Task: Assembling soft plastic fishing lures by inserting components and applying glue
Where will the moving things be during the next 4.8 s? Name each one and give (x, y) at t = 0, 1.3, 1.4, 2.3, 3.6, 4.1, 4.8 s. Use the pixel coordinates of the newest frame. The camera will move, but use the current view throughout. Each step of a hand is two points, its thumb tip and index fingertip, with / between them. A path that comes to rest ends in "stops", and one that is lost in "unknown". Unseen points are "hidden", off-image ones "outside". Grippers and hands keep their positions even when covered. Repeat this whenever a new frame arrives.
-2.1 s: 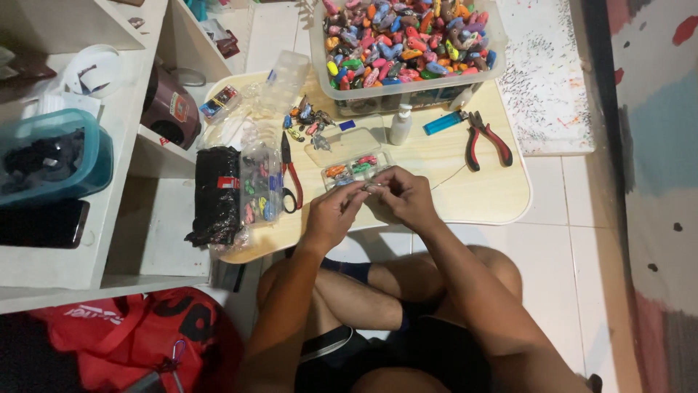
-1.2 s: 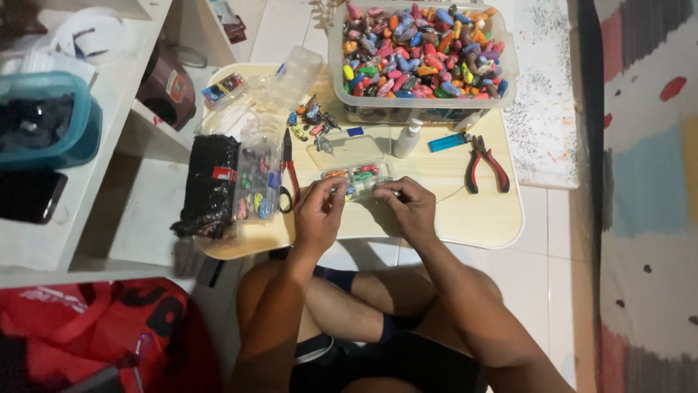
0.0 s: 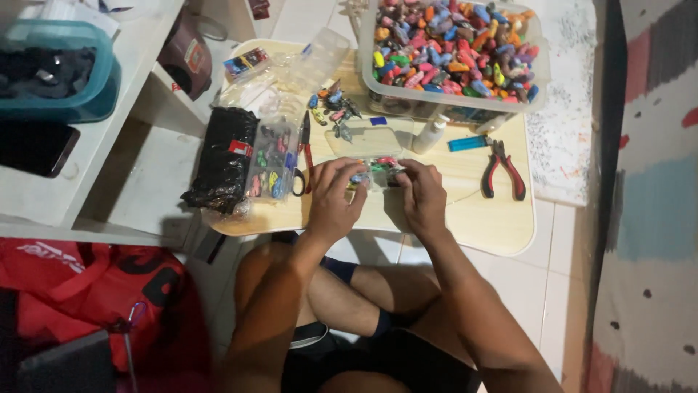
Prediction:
left hand: (366, 181)/(367, 168) (369, 184)/(379, 172) (367, 184)/(378, 172) (382, 193)/(387, 183) (379, 189)/(378, 173) (369, 182)/(375, 169) (348, 172)/(364, 159)
right hand: (399, 176)/(400, 162) (393, 184)/(386, 174) (399, 184)/(391, 175) (391, 184)/(387, 176) (383, 193)/(381, 185) (396, 190)/(395, 183) (425, 171)/(427, 160)

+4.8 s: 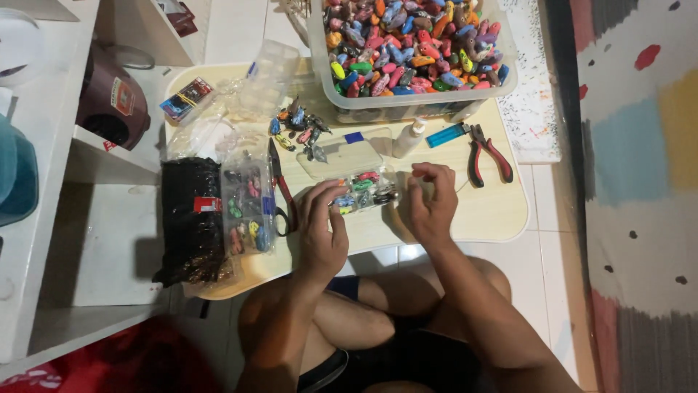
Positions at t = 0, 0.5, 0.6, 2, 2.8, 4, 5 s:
left hand: (334, 204)/(348, 187) (339, 205)/(352, 188) (341, 204)/(349, 187) (331, 210)/(330, 182) (336, 208)/(336, 180) (336, 207)/(325, 185) (339, 205)/(331, 181)
right hand: (411, 178)/(411, 167) (420, 178)/(425, 165) (416, 180)/(423, 167) (421, 179)/(427, 168) (432, 178)/(437, 169) (419, 183)/(422, 174) (429, 180)/(434, 171)

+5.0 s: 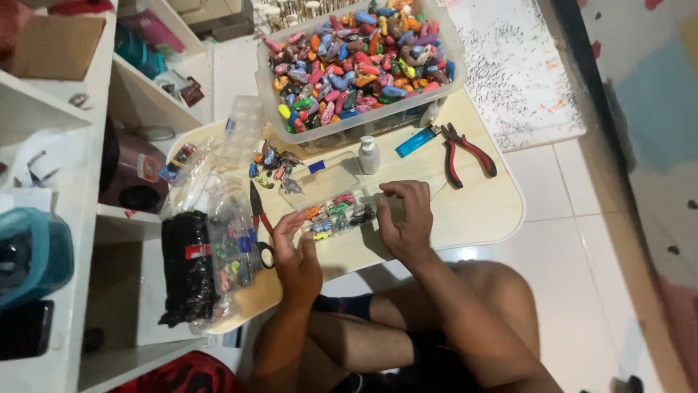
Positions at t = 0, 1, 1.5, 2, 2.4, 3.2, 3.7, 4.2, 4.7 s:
grayish purple soft lure: hidden hidden hidden hidden hidden hidden hidden (352, 86) (364, 123)
right hand: (379, 196)/(381, 186) (369, 201)/(371, 188) (368, 201)/(370, 188) (368, 205)/(366, 194) (366, 207)/(365, 196) (355, 110)/(353, 103) (319, 109)/(316, 102) (347, 87)/(363, 85) (364, 132)/(381, 104)

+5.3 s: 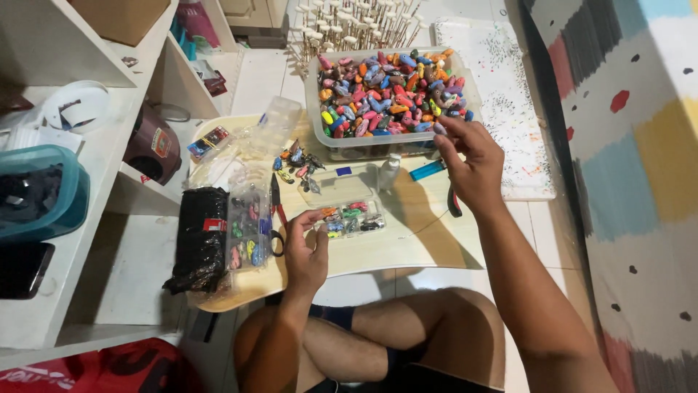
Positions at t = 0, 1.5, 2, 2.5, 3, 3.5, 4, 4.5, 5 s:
grayish purple soft lure: (440, 128) hidden hidden (387, 219) (388, 211) (397, 203) (400, 211) (398, 207) (401, 216)
left hand: (324, 227)/(320, 214) (328, 230)/(322, 215) (329, 230)/(324, 215) (328, 227)/(324, 215) (333, 227)/(329, 214) (332, 228)/(331, 214) (332, 224)/(328, 208) (347, 225)/(338, 202) (352, 229)/(335, 199)
right hand: (436, 136)/(441, 114) (385, 83)/(382, 75) (389, 63)/(393, 59) (384, 219)/(393, 222) (385, 216)/(388, 211) (390, 210)/(402, 213) (395, 213)/(403, 221) (396, 209)/(400, 216) (400, 220)/(398, 219)

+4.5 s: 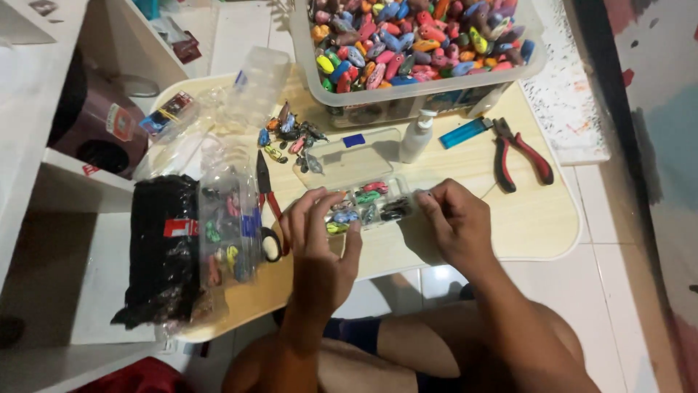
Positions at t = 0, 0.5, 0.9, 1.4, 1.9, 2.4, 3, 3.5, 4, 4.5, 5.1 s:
small clear compartment box of lures: (365, 205) (365, 205) (365, 205) (365, 205) (365, 205) (365, 205) (370, 231) (368, 232) (368, 236) (365, 230) (388, 237)
grayish purple soft lure: (421, 195) (426, 207) (432, 195) (452, 189) (467, 180) (423, 204) (401, 210) (399, 211) hidden hidden hidden
left hand: (358, 224)/(344, 196) (364, 229)/(340, 192) (372, 233)/(344, 195) (372, 234)/(345, 197) (365, 235)/(337, 195) (365, 238)/(338, 194) (385, 253)/(338, 192) (384, 255)/(330, 189) (384, 252)/(321, 188) (384, 252)/(311, 185) (399, 270)/(376, 242)
right hand: (418, 197)/(424, 206) (425, 211)/(422, 211) (436, 201)/(432, 190) (439, 200)/(445, 173) (460, 194)/(470, 171) (422, 209)/(422, 204) (406, 215)/(401, 206) (406, 214)/(404, 203) (404, 223)/(399, 211) (419, 214)/(413, 198) (416, 242)/(409, 221)

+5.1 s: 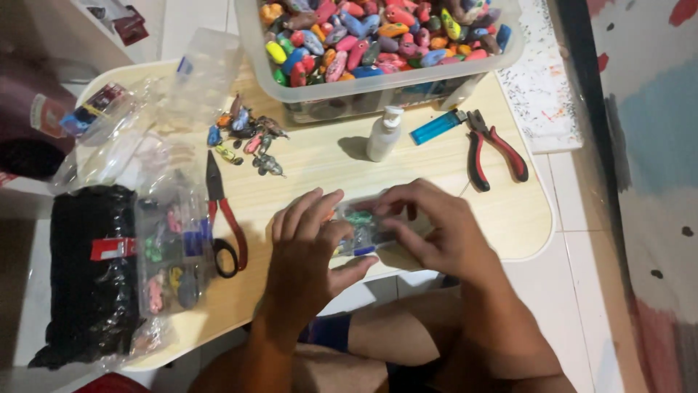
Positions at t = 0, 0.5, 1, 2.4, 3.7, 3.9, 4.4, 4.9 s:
small clear compartment box of lures: (360, 225) (358, 226) (355, 229) (343, 199) (342, 215) stops
clear plastic bag: (125, 147) (125, 147) (125, 147) (125, 147) (125, 147) (137, 135) (219, 134) (331, 203)
left hand: (372, 260)/(346, 232) (347, 265)/(340, 248) (352, 245)/(339, 241) (346, 235)/(318, 237) (162, 175)/(138, 156) (151, 163)/(121, 161) (234, 233)/(230, 196) (329, 240)/(299, 174)
right hand: (389, 230)/(381, 208) (385, 241)/(369, 210) (380, 264)/(360, 212) (373, 235)/(389, 166) (359, 210)/(366, 162) (348, 204)/(355, 169) (356, 216)/(356, 184) (371, 221)/(371, 179)

